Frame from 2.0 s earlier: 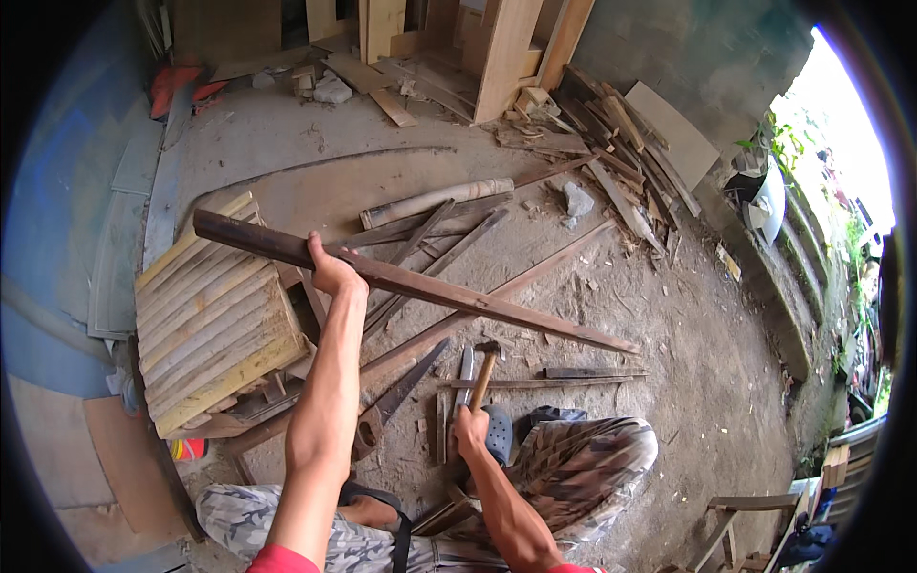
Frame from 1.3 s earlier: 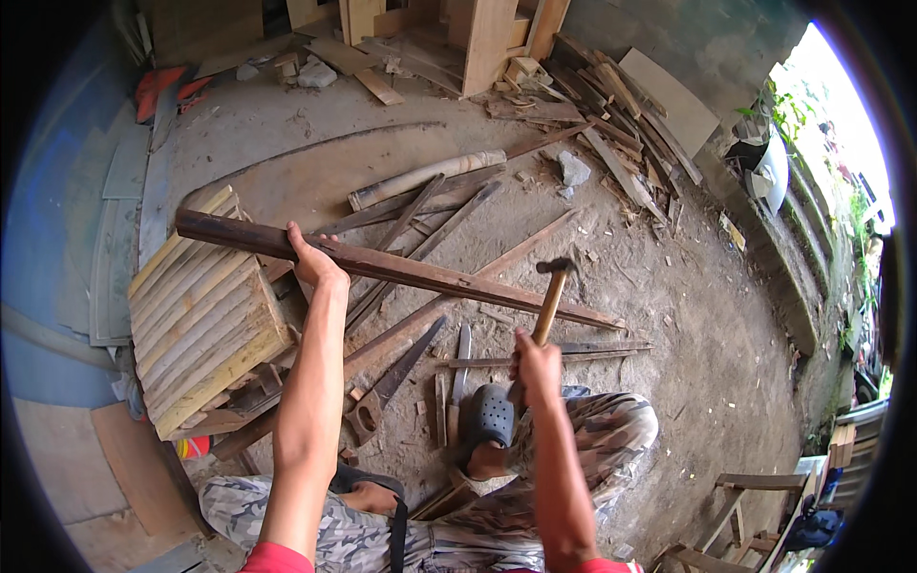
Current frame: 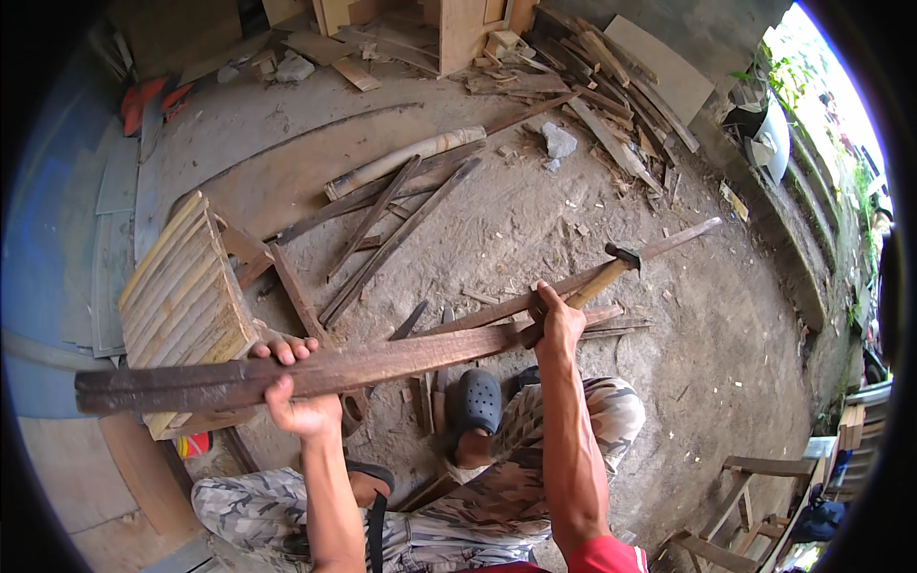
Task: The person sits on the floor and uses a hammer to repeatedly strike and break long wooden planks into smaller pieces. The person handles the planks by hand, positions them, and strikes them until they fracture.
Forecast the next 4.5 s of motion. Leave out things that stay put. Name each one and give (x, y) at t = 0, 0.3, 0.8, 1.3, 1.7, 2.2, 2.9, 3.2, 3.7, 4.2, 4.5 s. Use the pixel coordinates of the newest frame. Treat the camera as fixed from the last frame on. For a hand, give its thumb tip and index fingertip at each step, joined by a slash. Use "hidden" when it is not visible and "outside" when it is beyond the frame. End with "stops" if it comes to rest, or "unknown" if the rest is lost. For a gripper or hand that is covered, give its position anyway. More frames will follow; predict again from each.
claw hammer with wooden handle: (593, 286) (652, 308) (697, 311) (737, 357) (700, 316) (555, 265) (508, 283) (526, 296) (546, 305) (563, 291) (598, 255)
long dark brown wooden plank: (401, 357) (445, 392) (486, 401) (522, 395) (430, 306) (333, 251) (344, 310) (387, 303) (452, 291) (490, 242) (479, 222)
long thin grey-brown wooden plank: (509, 308) (525, 321) (552, 322) (611, 303) (576, 226) (478, 224) (450, 244) (447, 257) (487, 269) (501, 278) (505, 251)
left hand: (283, 383)/(263, 347) (313, 463)/(318, 415) (369, 492)/(374, 455) (455, 433)/(464, 392) (337, 345)/(360, 295) (202, 285)/(227, 267) (272, 347)/(286, 347) (300, 367)/(318, 365) (380, 355)/(376, 371) (412, 318)/(399, 291) (405, 298)/(394, 293)
right hand: (543, 285)/(548, 291) (595, 300)/(591, 291) (650, 301)/(643, 281) (734, 319)/(730, 299) (692, 273)/(686, 253) (525, 230)/(519, 215) (523, 260)/(515, 250) (519, 270)/(510, 259) (561, 280)/(550, 267) (574, 261)/(562, 244) (567, 250)/(567, 246)

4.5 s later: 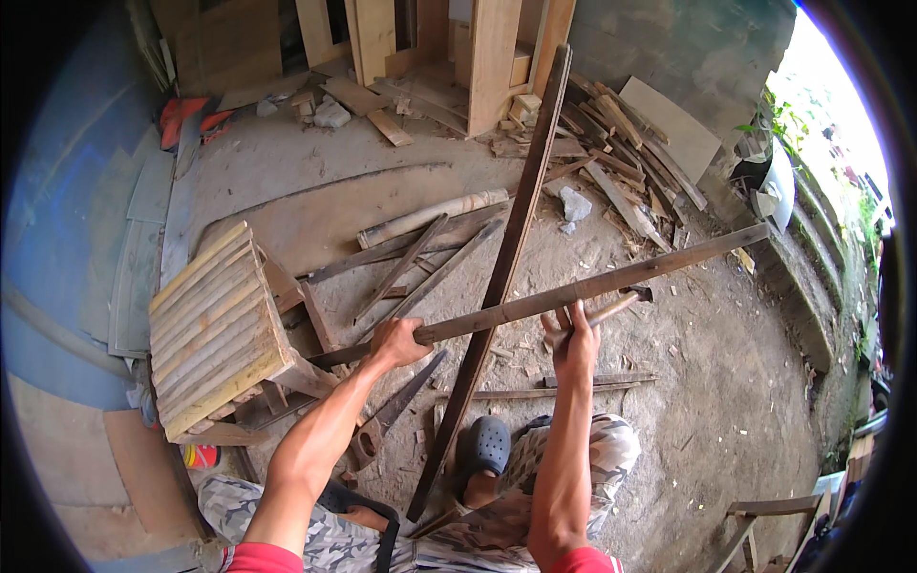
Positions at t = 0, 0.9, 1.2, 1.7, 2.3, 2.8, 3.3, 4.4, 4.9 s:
claw hammer with wooden handle: (606, 311) (566, 276) (566, 237) (504, 293) (499, 333) (500, 327) (483, 315) (585, 274) (582, 269)
long dark brown wooden plank: (502, 279) (583, 186) (531, 152) (379, 241) (404, 304) (415, 307) (413, 297) (421, 314) (420, 308)
long thin grey-brown wooden plank: (523, 307) (561, 180) (515, 140) (415, 263) (415, 316) (409, 316) (419, 314) (434, 330) (436, 330)
left hand: (429, 344)/(420, 338) (519, 200)/(511, 186) (468, 184)/(453, 172) (395, 323)/(377, 330) (409, 356)/(400, 357) (408, 348)/(394, 355) (413, 360)/(407, 364) (414, 382)/(407, 385) (410, 382)/(403, 385)
right hand: (578, 306)/(578, 303) (522, 304)/(544, 303) (528, 281)/(554, 276) (502, 348)/(521, 328) (504, 376)/(519, 357) (500, 371)/(524, 360) (473, 349)/(477, 356) (529, 310)/(520, 323) (545, 302)/(535, 322)

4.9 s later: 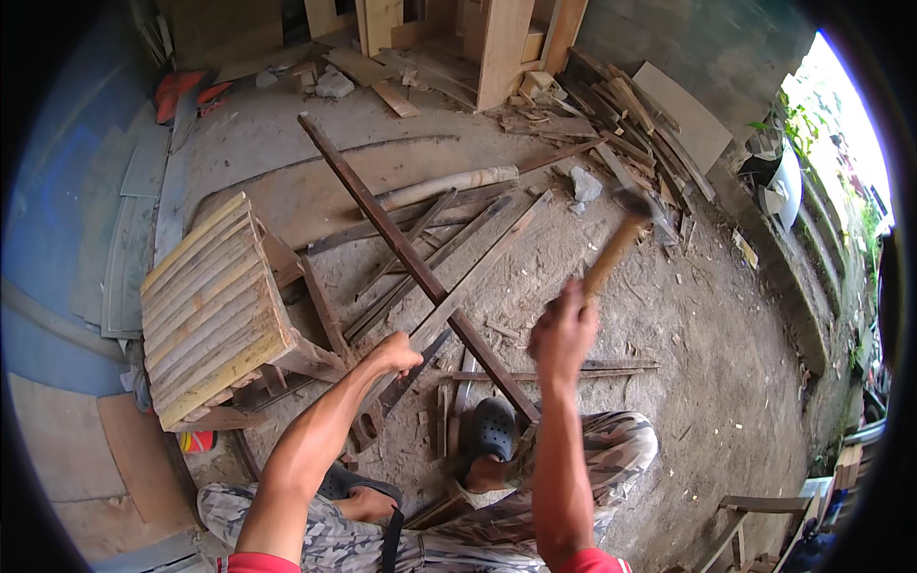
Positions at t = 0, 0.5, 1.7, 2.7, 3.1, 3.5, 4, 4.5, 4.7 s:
claw hammer with wooden handle: (610, 254) (563, 326) (564, 295) (496, 344) (722, 298) (529, 312) (512, 327) (501, 306) (487, 303)
long dark brown wooden plank: (430, 284) (446, 282) (452, 284) (458, 286) (444, 282) (446, 287) (436, 289) (443, 299) (438, 299)
long thin grey-brown wooden plank: (446, 308) (462, 309) (470, 306) (471, 311) (455, 307) (456, 313) (440, 302) (448, 303) (450, 315)
left hand: (417, 361)/(410, 364) (442, 360)/(435, 361) (446, 358)/(439, 361) (455, 363)/(448, 367) (440, 352)/(433, 357) (435, 362)/(429, 366) (425, 344)/(404, 344) (423, 349)/(404, 353) (430, 361)/(414, 362)
right hand: (571, 285)/(559, 306) (541, 342)/(533, 352) (538, 318)/(532, 331) (509, 349)/(506, 358) (653, 308)/(613, 306) (509, 338)/(503, 354) (539, 340)/(534, 338) (508, 282)/(513, 285) (476, 265)/(487, 274)

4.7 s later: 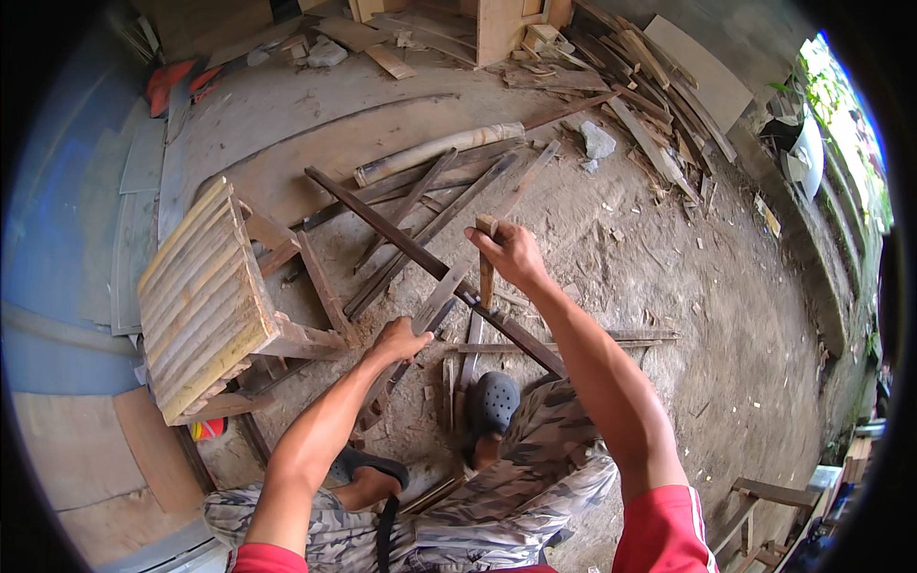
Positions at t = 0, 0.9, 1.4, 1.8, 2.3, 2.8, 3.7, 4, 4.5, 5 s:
claw hammer with wooden handle: (486, 275) (464, 273) (456, 288) (460, 296) (461, 291) (423, 249) (415, 272) (420, 282) (456, 308) (463, 296)
long dark brown wooden plank: (437, 269) (432, 269) (427, 270) (430, 276) (429, 269) (410, 259) (404, 259) (401, 253) (407, 251) (408, 255)
long thin grey-brown wooden plank: (446, 289) (445, 303) (445, 310) (438, 316) (438, 317) (461, 270) stops
left hand: (431, 336)/(415, 337) (445, 352)/(432, 351) (436, 358)/(423, 357) (435, 369)/(412, 353) (417, 389)/(401, 375) (421, 294)/(411, 278) (434, 276)/(419, 243) (436, 276)/(417, 244) stops
right hand: (471, 233)/(486, 242) (415, 221)/(429, 223) (423, 243)/(430, 250) (428, 243)/(434, 249) (427, 245)/(433, 251) (411, 252)/(421, 252) (402, 278)/(413, 278) (407, 290)/(418, 288) (426, 263)/(436, 275) (426, 255)/(437, 263)

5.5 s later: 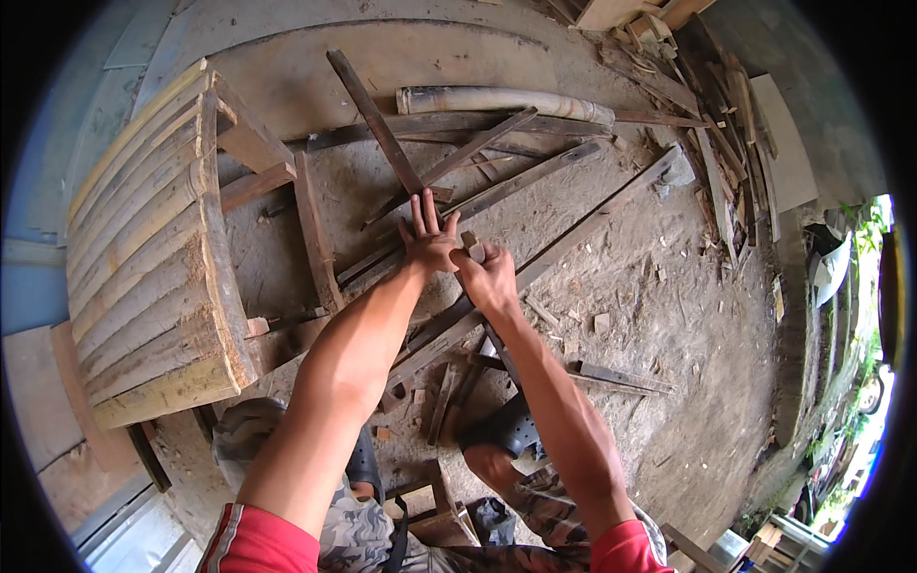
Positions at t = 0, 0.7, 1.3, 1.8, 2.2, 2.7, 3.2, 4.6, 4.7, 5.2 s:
claw hammer with wooden handle: (474, 251) (485, 265) (471, 246) (480, 288) (495, 317) (471, 306) (458, 283) (478, 336) (497, 308) (495, 287)
right hand: (454, 258)/(460, 264) (458, 270)/(469, 282) (452, 255)/(458, 265) (462, 292)/(473, 295) (469, 312)/(490, 324) (456, 311)/(467, 312) (446, 302)/(459, 308) (458, 322)/(472, 326) (469, 305)/(480, 312) (464, 291)/(478, 305)

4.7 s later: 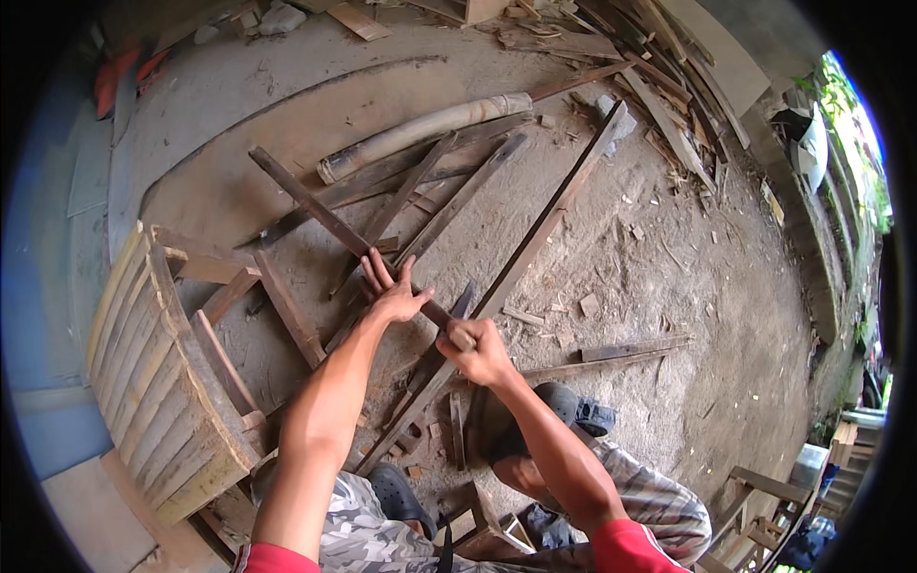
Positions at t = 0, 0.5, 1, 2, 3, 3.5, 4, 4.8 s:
claw hammer with wooden handle: (461, 337) (454, 317) (434, 317) (528, 373) (508, 373) (465, 339) (460, 343) (447, 355)
long dark brown wooden plank: (387, 274) (387, 270) (390, 273) (412, 288) (413, 293) (411, 282) (407, 279) (388, 269)
long thin grey-brown wooden plank: (486, 309) (486, 309) (486, 309) (472, 333) (465, 329) (452, 342) (446, 349) (464, 324)
left hand: (436, 293)/(408, 255) (435, 293)/(409, 256) (437, 297)/(411, 258) (461, 370)/(432, 347) (440, 365)/(431, 361) (448, 366)/(432, 358) (439, 340)/(426, 330) (438, 297)/(407, 244)
right hand: (434, 342)/(447, 344) (426, 331)/(444, 338) (417, 322)/(431, 325) (535, 322)/(530, 336) (493, 325)/(499, 344) (430, 298)/(449, 309) (419, 309)/(434, 318) (418, 353)/(439, 355)

